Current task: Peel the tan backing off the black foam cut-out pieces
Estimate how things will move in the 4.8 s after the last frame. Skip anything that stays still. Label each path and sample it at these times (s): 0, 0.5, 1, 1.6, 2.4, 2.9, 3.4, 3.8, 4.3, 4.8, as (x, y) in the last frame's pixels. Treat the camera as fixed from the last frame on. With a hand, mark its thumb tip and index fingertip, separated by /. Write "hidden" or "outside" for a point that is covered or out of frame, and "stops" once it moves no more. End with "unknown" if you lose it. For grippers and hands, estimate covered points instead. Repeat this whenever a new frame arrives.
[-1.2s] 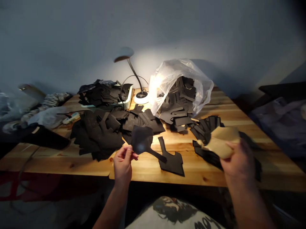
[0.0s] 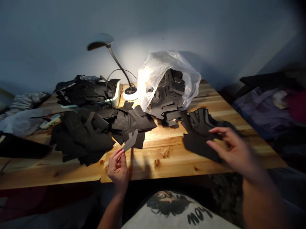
dark grey foam cut-out piece: (131, 141) (128, 142) (113, 145) (116, 144) (138, 154) (162, 165) (162, 164) (162, 165) (158, 166) (156, 165)
black cut-out piece: (201, 144) (217, 129) (216, 136) stops
black cut-out piece: (136, 139) (136, 139) (136, 139) (135, 141) (160, 164) (163, 167) (163, 165) (163, 166) (159, 167) (156, 166)
left hand: (123, 154)/(123, 152) (123, 156)/(122, 152) (107, 160)/(107, 157) (109, 161)/(111, 158) (128, 168)/(128, 162) (153, 180)/(153, 172) (155, 180)/(155, 172) (156, 181)/(155, 172) (156, 182)/(157, 173) (157, 179)/(156, 170)
right hand: (205, 142)/(207, 134) (202, 124)/(199, 118) (159, 141)/(160, 131) (141, 149)/(140, 145) (177, 170)/(173, 173) (175, 168)/(176, 166) (176, 166)/(171, 162) (175, 166)/(170, 162) (163, 161)/(158, 159) (157, 159)/(154, 159)

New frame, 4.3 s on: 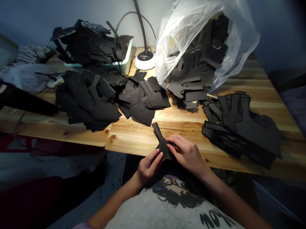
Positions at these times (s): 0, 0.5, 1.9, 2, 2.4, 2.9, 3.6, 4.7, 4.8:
dark grey foam cut-out piece: (164, 147) (162, 145) (167, 146) (168, 149) (183, 138) (262, 129) (237, 128) stops
black cut-out piece: (164, 148) (161, 146) (167, 148) (167, 150) (184, 140) (273, 132) (252, 135) stops
black cut-out piece: hidden hidden hidden hidden hidden hidden (159, 109) (169, 146) (169, 146)
left hand: (158, 160)/(162, 154) (161, 159)/(162, 151) (158, 162)/(163, 157) (158, 160)/(162, 158) (151, 147)/(148, 137) (148, 122)/(145, 111) (157, 114)/(159, 114) (156, 131)/(165, 127) (160, 135)/(170, 131)
right hand: (171, 144)/(166, 141) (165, 140)/(160, 139) (152, 116)/(156, 116) (156, 130)/(159, 127) (187, 146)/(187, 148) (262, 144)/(262, 145) (180, 98)/(177, 107) (185, 134)/(176, 134) (174, 137)/(172, 139)

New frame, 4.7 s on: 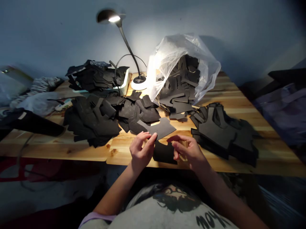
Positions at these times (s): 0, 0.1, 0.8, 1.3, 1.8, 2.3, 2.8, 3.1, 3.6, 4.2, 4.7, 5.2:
dark grey foam cut-out piece: (160, 128) (163, 132) (162, 145) (152, 142) (164, 150) (165, 149) (164, 149) (164, 149) (164, 150) (160, 150) stops
tan backing paper: hidden hidden (173, 151) (226, 169) (184, 167) (181, 160) (181, 162) (180, 162) hidden hidden hidden hidden
left hand: (151, 140)/(157, 136) (154, 143)/(161, 138) (158, 146)/(159, 154) (141, 151)/(142, 147) (154, 160)/(155, 154) (156, 160)/(158, 152) (155, 162)/(157, 154) (155, 161)/(158, 152) (157, 158)/(159, 153) (157, 158)/(157, 153) (163, 167)/(155, 148) (156, 160)/(156, 156)
right hand: (172, 139)/(168, 141) (165, 142)/(165, 146) (172, 143)/(177, 153) (229, 153)/(227, 155) (177, 158)/(179, 159) (178, 157)/(174, 153) (177, 158)/(172, 152) (177, 158)/(172, 152) (176, 159)/(172, 152) (167, 158)/(167, 151) (173, 154)/(171, 154) (175, 155)/(173, 152)

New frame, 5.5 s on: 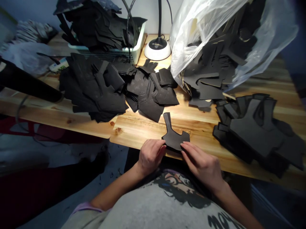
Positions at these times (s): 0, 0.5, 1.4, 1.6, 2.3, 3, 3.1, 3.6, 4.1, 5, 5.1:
dark grey foam cut-out piece: (175, 138) (174, 139) (176, 140) (176, 141) (176, 141) (176, 142) (177, 142) (178, 141) (178, 138) (195, 149) (204, 146)
black cut-out piece: (175, 146) (174, 142) (177, 144) (177, 144) (178, 143) (178, 144) (178, 144) (179, 143) (179, 141) (195, 150) (205, 147)
tan backing paper: hidden hidden (179, 126) (178, 125) (178, 125) (177, 123) (175, 122) hidden hidden (209, 167) (230, 172)
left hand: (163, 147)/(166, 143) (162, 146)/(167, 144) (172, 146)/(171, 137) (173, 147)/(172, 138) (173, 147)/(171, 138) (173, 147)/(172, 134) (173, 147)/(172, 134) (173, 146)/(174, 132) (183, 157)/(190, 140) (188, 153)/(190, 133) (197, 153)/(208, 136)
right hand: (185, 151)/(181, 146) (183, 152)/(181, 146) (170, 126)/(170, 125) (171, 124)/(173, 124) (171, 124)/(173, 128) (171, 123)/(172, 122) (170, 120)/(173, 119) (180, 111)/(185, 117) (198, 151)/(194, 150) (190, 164)/(201, 143) (205, 169)/(211, 142)

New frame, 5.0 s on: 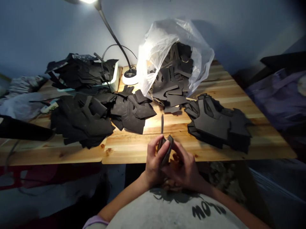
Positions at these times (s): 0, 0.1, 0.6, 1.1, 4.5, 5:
dark grey foam cut-out piece: (165, 148) (169, 144) (214, 123) (225, 121) hidden hidden
black cut-out piece: (166, 149) (170, 144) (214, 125) (224, 123) hidden hidden
tan backing paper: (176, 159) (186, 158) (248, 139) (247, 157) hidden hidden
left hand: (162, 154)/(159, 137) (170, 151)/(168, 136) (204, 140)/(194, 109) (206, 142)/(222, 118) unknown
right hand: (164, 161)/(168, 142) (170, 161)/(172, 140) (227, 125)/(238, 117) (251, 136)/(247, 136) unknown

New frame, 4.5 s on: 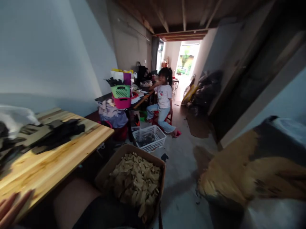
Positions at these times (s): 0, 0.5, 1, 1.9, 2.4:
empty white plastic bag: (289, 129) (201, 162) (99, 200) (72, 211) outside

